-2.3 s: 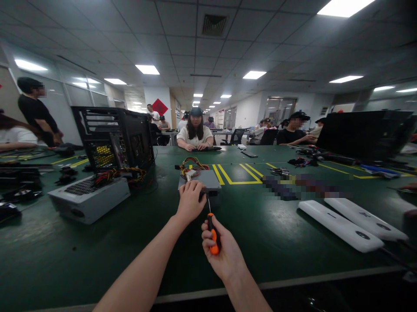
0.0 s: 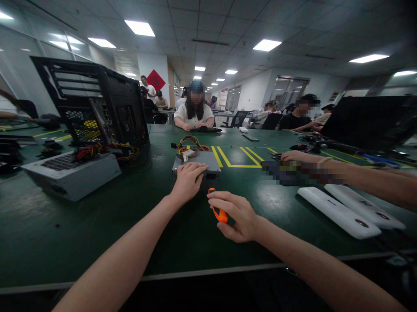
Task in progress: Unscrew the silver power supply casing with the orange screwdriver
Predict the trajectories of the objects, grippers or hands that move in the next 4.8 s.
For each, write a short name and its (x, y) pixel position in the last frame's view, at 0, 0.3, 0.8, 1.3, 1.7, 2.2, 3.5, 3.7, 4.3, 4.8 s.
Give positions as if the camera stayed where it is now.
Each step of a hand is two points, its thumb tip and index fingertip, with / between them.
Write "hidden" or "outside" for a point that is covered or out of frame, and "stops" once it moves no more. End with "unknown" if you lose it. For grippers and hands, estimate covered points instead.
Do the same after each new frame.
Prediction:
orange and black screwdriver: (216, 201) (217, 202) (214, 204) (215, 204) (210, 206) (212, 205) (218, 202) (215, 202) (222, 194) (224, 193)
right hand: (216, 225)/(208, 206) (216, 225)/(211, 204) (215, 230)/(211, 209) (214, 231)/(211, 211) (207, 233)/(205, 216) (212, 231)/(208, 211) (217, 222)/(215, 205) (216, 220)/(212, 207) (220, 207)/(215, 203) (223, 204)/(221, 198)

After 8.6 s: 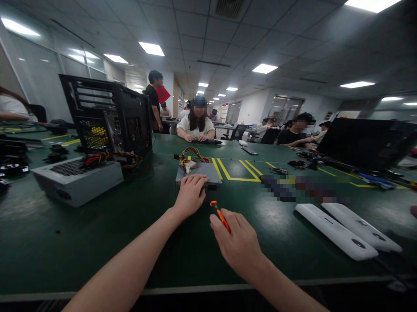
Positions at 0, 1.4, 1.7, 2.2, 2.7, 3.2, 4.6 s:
orange and black screwdriver: (218, 213) (218, 219) (220, 223) (211, 223) (211, 223) (217, 221) (220, 206)
left hand: (204, 189)/(211, 180) (203, 190)/(211, 180) (204, 190)/(211, 180) (204, 189)/(211, 181) (205, 187)/(211, 181) (207, 192)/(211, 191) (202, 188)/(207, 179)
right hand: (218, 223)/(211, 215) (213, 222)/(216, 213) (216, 214)/(219, 214) (212, 214)/(206, 214) (211, 214)/(208, 216) (215, 211)/(214, 211) (219, 217)/(214, 213)

